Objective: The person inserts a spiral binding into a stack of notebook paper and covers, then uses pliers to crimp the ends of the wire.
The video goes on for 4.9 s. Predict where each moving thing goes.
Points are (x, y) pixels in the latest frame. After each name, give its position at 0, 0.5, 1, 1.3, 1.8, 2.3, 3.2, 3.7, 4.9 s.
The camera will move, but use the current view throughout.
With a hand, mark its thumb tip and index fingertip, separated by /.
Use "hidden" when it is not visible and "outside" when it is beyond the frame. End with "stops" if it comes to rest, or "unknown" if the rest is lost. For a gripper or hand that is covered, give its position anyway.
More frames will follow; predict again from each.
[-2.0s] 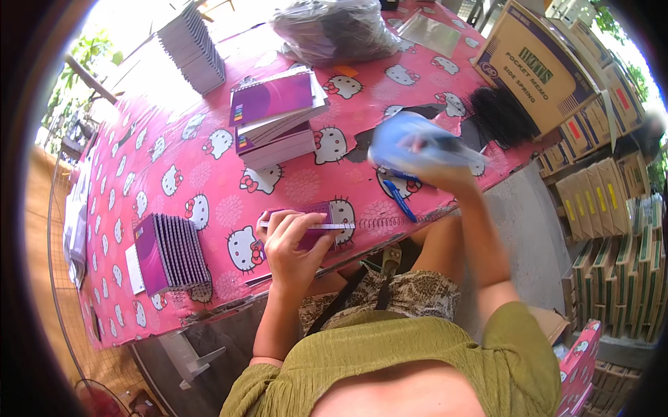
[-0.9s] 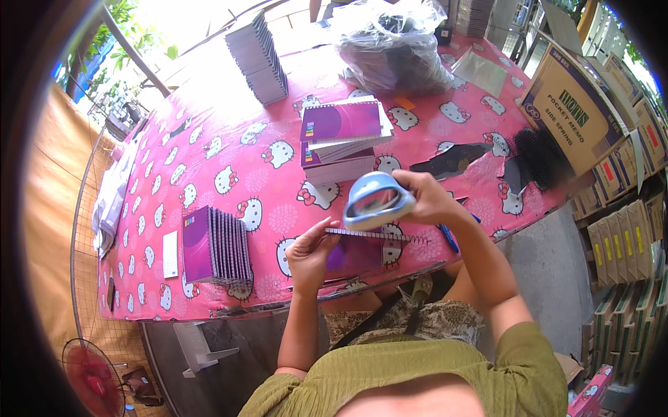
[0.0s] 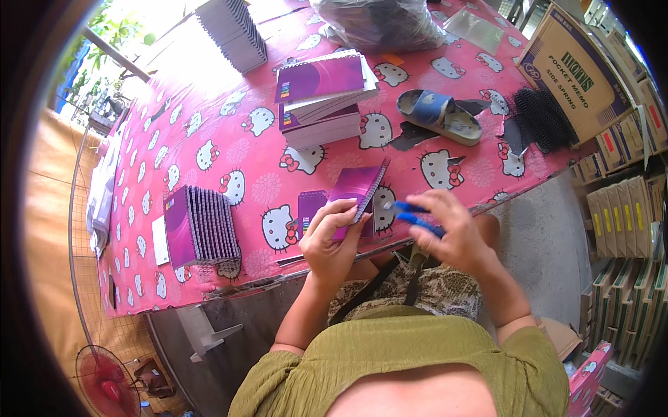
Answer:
blue-handled pliers: (412, 215) (392, 241) (436, 173) (445, 174) stops
purple notebook: (357, 192) (358, 197) (172, 227) (174, 217) (174, 217) hidden hidden hidden hidden
purple notebook: (312, 208) (312, 208) (312, 208) (312, 208) (364, 212) (365, 215) (398, 222) (388, 221) (381, 220)
black spiral wire coil: (373, 189) (374, 196) (197, 222) (192, 219) hidden hidden hidden hidden hidden
black spiral wire coil: hidden hidden hidden hidden hidden (508, 88) (375, 197) (366, 199) (368, 198)
left hand: (361, 215)/(353, 210) (354, 221)/(353, 218) (156, 257)/(162, 268) (165, 252)/(160, 257) (343, 206)/(339, 186) (333, 197)/(337, 180) (350, 194)/(346, 187) (353, 199)/(350, 192) (354, 203)/(347, 191)
right hand: (414, 234)/(415, 200) (406, 238)/(392, 246) (438, 184)/(445, 160) (437, 189)/(455, 160) (503, 116)/(515, 114) (516, 105)/(519, 100) (371, 188)/(372, 179) (363, 195)/(367, 191) (365, 193)/(368, 190)

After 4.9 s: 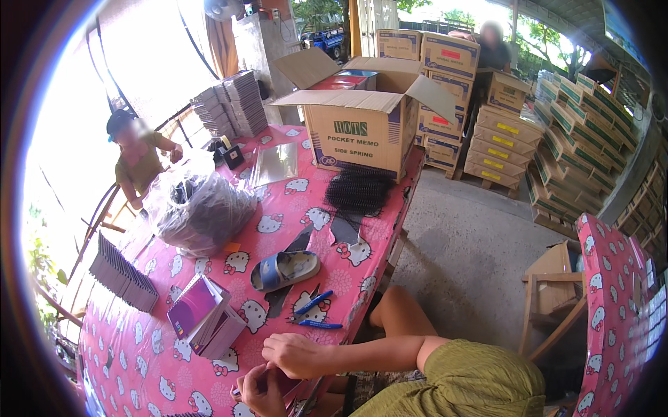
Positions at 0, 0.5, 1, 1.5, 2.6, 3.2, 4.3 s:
blue slide sandal: (285, 270) (280, 272) (274, 343) (257, 340) (290, 233) (292, 251) (292, 251)
purple notebook: (273, 379) (273, 376) (274, 380) (271, 378) (270, 374) (280, 384) (269, 410)
black spiral wire coil: (278, 364) (289, 358) (297, 357) (279, 364) (265, 359) (269, 375) (262, 409)
left hand: (274, 371)/(263, 368) (278, 379)/(265, 371) (281, 373)/(252, 366) (261, 378)/(244, 373) (243, 383)/(232, 375) (269, 381)/(257, 375) (270, 413)/(254, 413)
right hand: (274, 362)/(273, 359) (307, 287)/(300, 270) (293, 338)/(280, 329) (282, 344)/(259, 335) (303, 258)/(310, 243) (280, 383)/(268, 367) (270, 408)/(256, 404)

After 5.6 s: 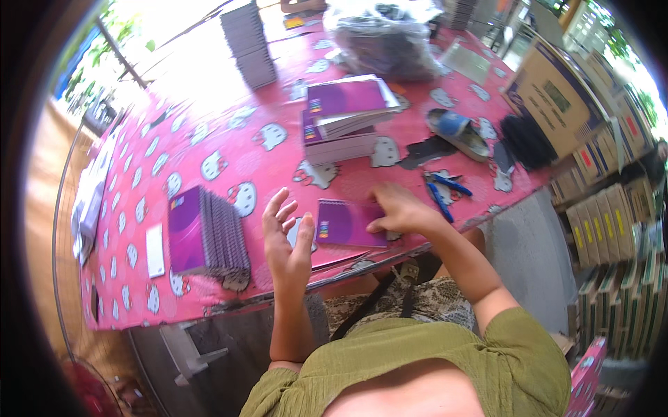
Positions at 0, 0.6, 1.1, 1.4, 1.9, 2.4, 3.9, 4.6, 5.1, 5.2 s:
purple notebook: (350, 224) (344, 222) (348, 219) (357, 217) (358, 218) (363, 220) (364, 214) (364, 216) (360, 222) (365, 221)
black spiral wire coil: hidden hidden hidden (498, 135) (456, 152) (394, 214) (395, 213) (391, 215) (401, 223) (407, 224)
left hand: (300, 225)/(277, 199) (327, 230)/(315, 205) (356, 219)/(357, 208) (368, 216)/(368, 209) (368, 217)/(366, 201) (375, 222)/(369, 215) (375, 219)/(370, 209) (372, 222)/(374, 211) (375, 226)/(374, 215) (377, 228)/(375, 213)
right hand: (372, 230)/(373, 200) (361, 227)/(372, 212) (420, 185)/(419, 177) (489, 137)/(496, 137) (459, 156)/(457, 152) (390, 204)/(393, 200) (392, 213)/(392, 205) (387, 218)/(394, 213) (428, 168)/(439, 162) (450, 157)/(465, 150)

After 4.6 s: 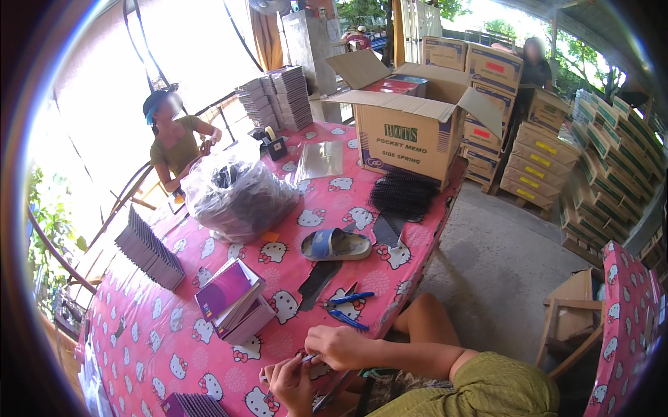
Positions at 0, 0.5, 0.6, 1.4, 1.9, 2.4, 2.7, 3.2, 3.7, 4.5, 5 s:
blue slide sandal: (335, 245) (335, 245) (335, 245) (328, 334) (304, 339) (279, 340) (280, 352) (328, 247) stops
purple notebook: (301, 362) (300, 367) (304, 364) (297, 368) (298, 370) (300, 361) (302, 362) (307, 364) (303, 380) (306, 384) (307, 383)
black spiral wire coil: (315, 354) (329, 354) (334, 351) (327, 358) (322, 361) (317, 356) (310, 356) (313, 354) (288, 367) (323, 345) (323, 345)
left hand: (306, 365)/(300, 358) (309, 367)/(301, 361) (312, 368)/(302, 360) (310, 369)/(294, 366) (291, 371)/(267, 359) (273, 377)/(260, 367) (272, 377)/(259, 367) (277, 381)/(266, 371) (285, 376)/(276, 365) (287, 379)/(277, 369) (281, 377)/(263, 369)
right hand: (313, 358)/(316, 351) (326, 296)/(333, 284) (345, 268)/(354, 252) (332, 333)/(322, 323) (315, 339)/(301, 325) (302, 348)/(280, 334) (304, 339)/(286, 327) (319, 302)/(321, 282) (312, 370)/(300, 358) (289, 377)/(280, 372) (289, 379)/(279, 373)

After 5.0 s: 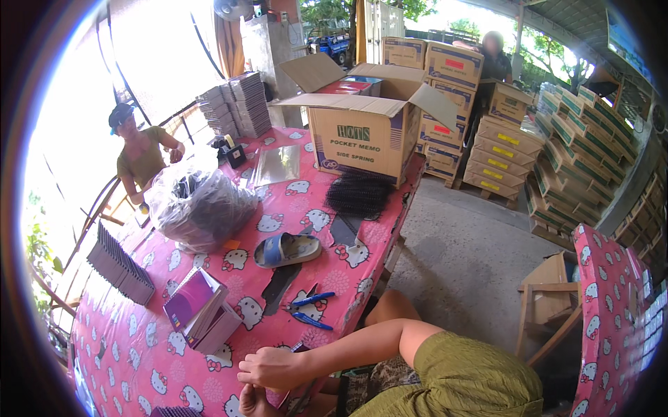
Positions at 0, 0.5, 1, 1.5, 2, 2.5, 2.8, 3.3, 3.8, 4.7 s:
purple notebook: (282, 388) (288, 364) (288, 353) outside outside outside stops
stack of unbound purple covers and pages: (193, 300) (193, 300) (193, 300) (193, 300) (193, 300) (201, 291) (203, 291) (233, 333) (256, 363) (263, 367)
black spiral wire coil: (294, 349) (283, 349) (286, 340) outside outside outside outside outside hidden hidden
left hand: (257, 384)/(239, 378) (255, 385)/(242, 381) (264, 383)/(251, 375) outside outside (175, 320)/(183, 317) (183, 322)/(175, 318) (218, 360)/(183, 344) (262, 382)/(229, 369) (248, 374)/(231, 370)
right hand: (263, 384)/(252, 379) (261, 387)/(253, 383) (257, 389)/(239, 375) (195, 410)/(182, 404) (144, 399)/(139, 384) (202, 254)/(220, 273) (199, 268)/(213, 276) (247, 327)/(237, 293) (283, 372)/(259, 327) (274, 358)/(275, 334)

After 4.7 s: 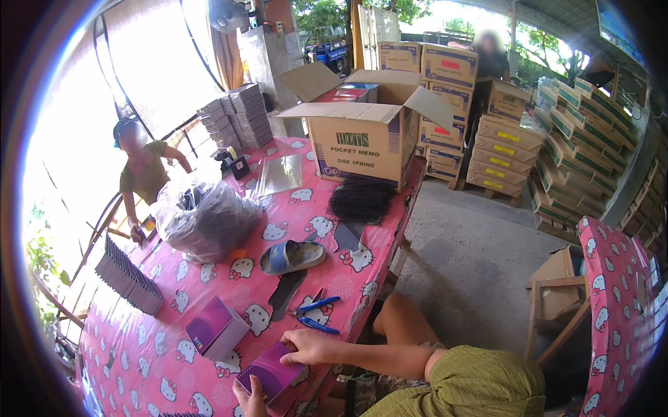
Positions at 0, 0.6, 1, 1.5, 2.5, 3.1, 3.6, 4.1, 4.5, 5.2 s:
stack of unbound purple covers and pages: (271, 372) (270, 368) (274, 366) stops
left hand: (256, 379)/(239, 376) (248, 388)/(230, 379) (253, 387)/(225, 374) (256, 385)/(241, 373) (245, 385)/(240, 376) (243, 386)/(235, 373) (246, 387)/(235, 373) (238, 387)/(229, 376) (269, 402)/(262, 398) (282, 390)/(267, 385)
right hand: (281, 363)/(283, 339) (278, 357)/(286, 339) (280, 354)/(289, 337) (282, 352)/(281, 317) (275, 401)/(274, 394) (277, 400)/(276, 394) (276, 400)/(272, 395) (275, 398)/(273, 392) (275, 392)/(267, 386) (275, 389)/(264, 382)

